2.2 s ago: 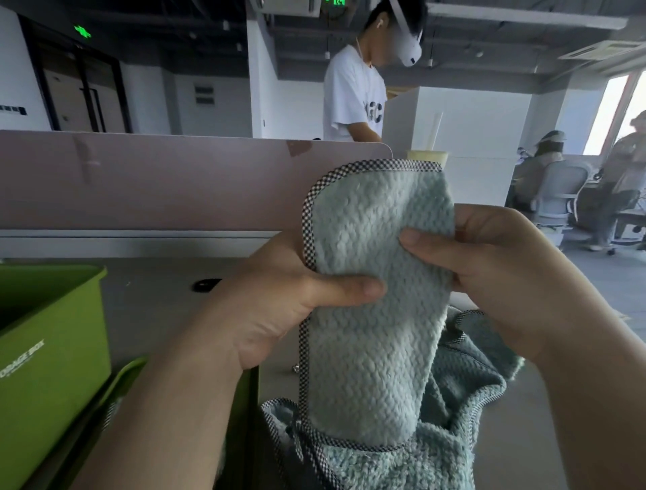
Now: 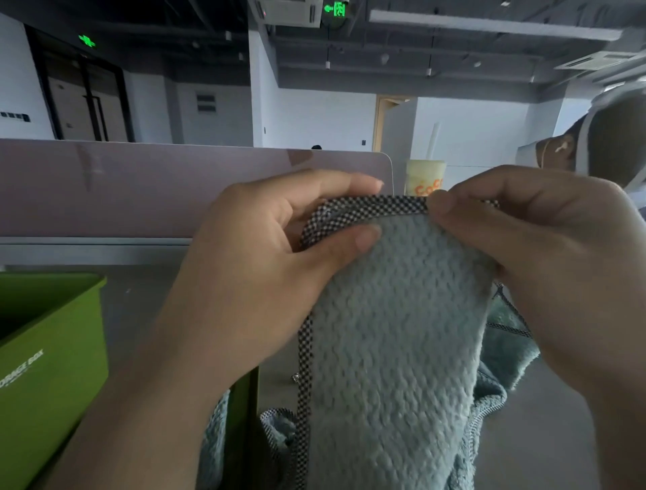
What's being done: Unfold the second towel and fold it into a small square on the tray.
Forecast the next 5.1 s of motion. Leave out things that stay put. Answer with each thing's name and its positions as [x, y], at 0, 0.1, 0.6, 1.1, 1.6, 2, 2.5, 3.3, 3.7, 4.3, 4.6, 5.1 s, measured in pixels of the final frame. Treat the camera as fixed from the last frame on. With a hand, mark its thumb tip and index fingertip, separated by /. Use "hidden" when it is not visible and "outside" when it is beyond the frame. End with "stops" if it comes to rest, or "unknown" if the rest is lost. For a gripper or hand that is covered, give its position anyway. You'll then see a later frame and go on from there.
teal towel with checkered trim: [394, 349] [393, 349] [371, 345] [346, 346] [379, 327] [385, 317] [372, 298] [364, 298] [367, 294] [370, 305] [404, 282] [369, 253]
left hand: [392, 235]/[399, 183] [394, 228]/[400, 190] [365, 194]/[384, 186] [312, 189]/[341, 209] [361, 249]/[382, 273] [332, 215]/[308, 211] [340, 241]/[339, 207] [329, 247]/[319, 232] [328, 240]/[318, 235] [340, 219]/[347, 231] [374, 271]/[388, 272] [336, 262]/[339, 251]
right hand: [397, 207]/[395, 214] [416, 191]/[409, 201] [439, 204]/[433, 197] [400, 260]/[358, 279] [423, 212]/[378, 233] [420, 237]/[417, 229] [432, 254]/[414, 217] [415, 247]/[403, 230] [418, 235]/[408, 234] [394, 249]/[366, 258] [415, 227]/[386, 231] [393, 272]/[383, 268]

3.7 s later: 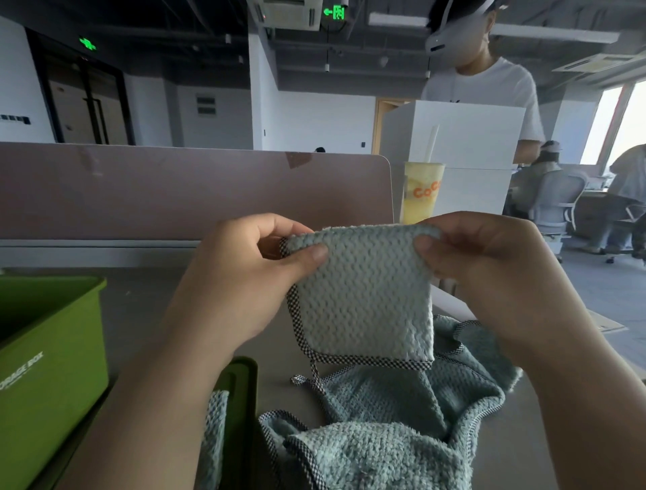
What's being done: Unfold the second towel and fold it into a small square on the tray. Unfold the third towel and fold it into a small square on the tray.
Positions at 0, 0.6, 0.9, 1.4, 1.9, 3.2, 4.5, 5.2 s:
teal towel with checkered trim: [363, 297] [366, 308] [400, 285] [367, 257] [369, 279] [109, 450] [141, 470] [209, 454]
teal towel with checkered trim: [384, 457] [384, 457] [384, 457] [384, 457] [384, 457] [384, 457] [384, 457] [408, 484]
left hand: [326, 243]/[316, 238] [338, 223]/[344, 235] [371, 274]/[385, 275] [333, 265]/[337, 254] [326, 216]/[323, 233] [122, 411]/[134, 410] [150, 443]/[159, 390] [360, 394]/[346, 412]
right hand: [415, 238]/[405, 238] [391, 253]/[363, 261] [411, 231]/[383, 235] [390, 275]/[380, 271] [397, 231]/[378, 251] [193, 423]/[208, 402] [177, 430]/[196, 381] [356, 368]/[368, 391]

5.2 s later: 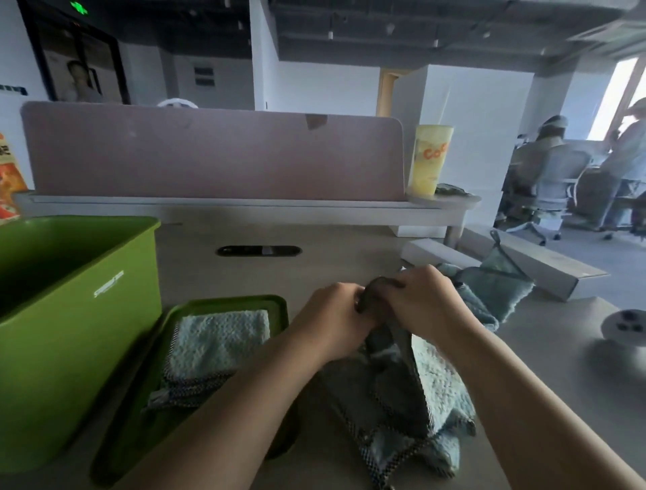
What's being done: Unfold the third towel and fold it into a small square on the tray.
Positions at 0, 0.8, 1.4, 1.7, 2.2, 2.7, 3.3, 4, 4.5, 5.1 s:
teal towel with checkered trim: [419, 374] [404, 255] [373, 257] [345, 240] [344, 256] [350, 249] [356, 248] [356, 241] [355, 237] [351, 228]
left hand: [383, 302]/[371, 319] [386, 184]/[375, 235] [339, 183]/[364, 201] [307, 179]/[345, 189] [335, 199]/[354, 210] [283, 186]/[287, 197] [290, 197]/[284, 189] [277, 201]/[279, 181] [275, 193]/[272, 185] [268, 167]/[269, 168]
right hand: [379, 287]/[389, 304] [393, 183]/[390, 202] [405, 172]/[384, 177] [363, 215]/[352, 216] [360, 214]/[347, 215] [419, 214]/[408, 214] [431, 221]/[422, 207] [447, 216]/[440, 192] [446, 213]/[442, 195] [448, 210]/[448, 201]

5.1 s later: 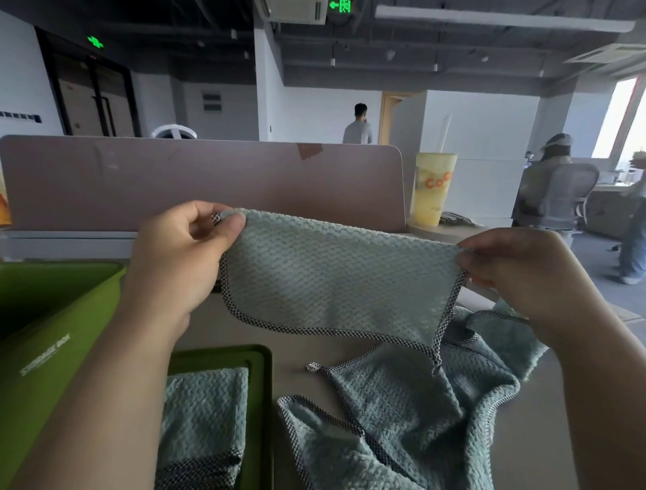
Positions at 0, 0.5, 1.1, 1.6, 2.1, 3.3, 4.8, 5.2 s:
teal towel with checkered trim: [338, 281] [338, 334] [385, 301] [358, 315] [352, 325] [383, 331] [352, 312] [351, 292]
left hand: [239, 212]/[239, 214] [361, 240]/[351, 220] [359, 241]/[360, 236] [352, 205]/[352, 186] [342, 196]/[351, 203] [336, 248]/[358, 259] [316, 216]/[292, 214] [344, 236]/[327, 211]
right hand: [454, 259]/[454, 251] [359, 297]/[347, 251] [413, 235]/[395, 225] [403, 210]/[405, 192] [417, 195]/[417, 205] [403, 217]/[378, 227] [390, 236]/[392, 225] [406, 254]/[393, 211]

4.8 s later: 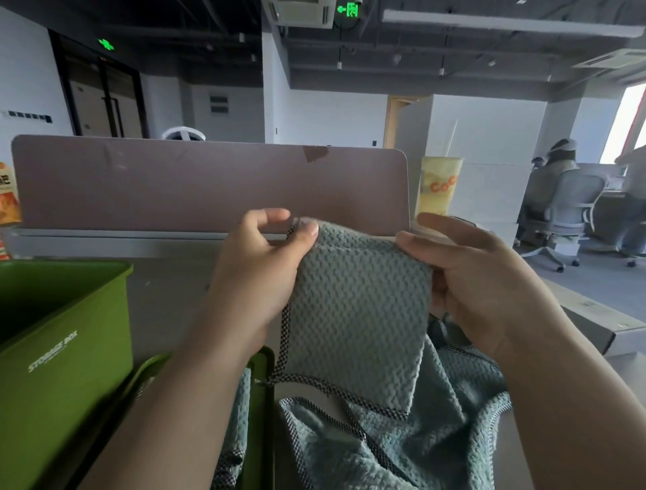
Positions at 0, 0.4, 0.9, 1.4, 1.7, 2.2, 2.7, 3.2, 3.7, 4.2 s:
teal towel with checkered trim: [355, 313] [353, 291] [352, 296] [356, 283] [359, 280] [356, 274] [363, 273] [338, 319] [154, 387] [57, 467]
left hand: [321, 217]/[298, 214] [349, 236]/[332, 212] [325, 227]/[318, 221] [322, 242]/[316, 212] [321, 239]/[320, 220] [314, 226]/[305, 191] [318, 219]/[321, 224] [313, 298]/[326, 291] [186, 296]/[193, 294] [151, 360]/[139, 350]
right hand: [395, 238]/[397, 227] [410, 255]/[398, 213] [400, 241]/[397, 217] [406, 252]/[399, 216] [409, 248]/[400, 219] [405, 246]/[406, 220] [405, 238]/[419, 234] [377, 238]/[367, 245] [259, 323]/[248, 329] [195, 381]/[194, 383]

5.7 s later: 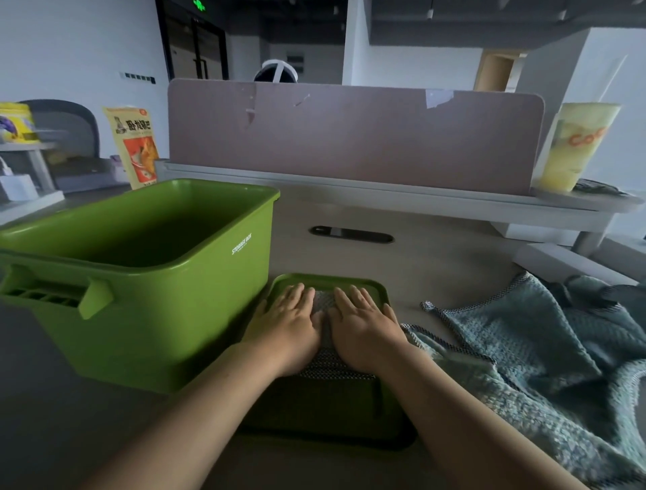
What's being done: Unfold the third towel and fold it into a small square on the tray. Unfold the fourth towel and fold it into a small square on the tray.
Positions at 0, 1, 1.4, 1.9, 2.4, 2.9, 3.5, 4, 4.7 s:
teal towel with checkered trim: [325, 328] [386, 294] stops
teal towel with checkered trim: [525, 338] [588, 365] [621, 346] outside outside outside outside outside outside
left hand: [321, 307]/[312, 282] [509, 327]/[494, 310] [505, 304]/[492, 308] [565, 172]/[571, 192] [553, 155]/[574, 172] [533, 258]/[489, 188] [512, 174]/[523, 206] [463, 153]/[490, 188] [461, 165]/[432, 181]
right hand: [332, 308]/[334, 286] [563, 337]/[560, 333] [557, 305]/[560, 307] [591, 217]/[592, 210] [560, 274]/[540, 171] outside/[636, 164] outside/[619, 205] [625, 224]/[562, 227] outside/[634, 193]

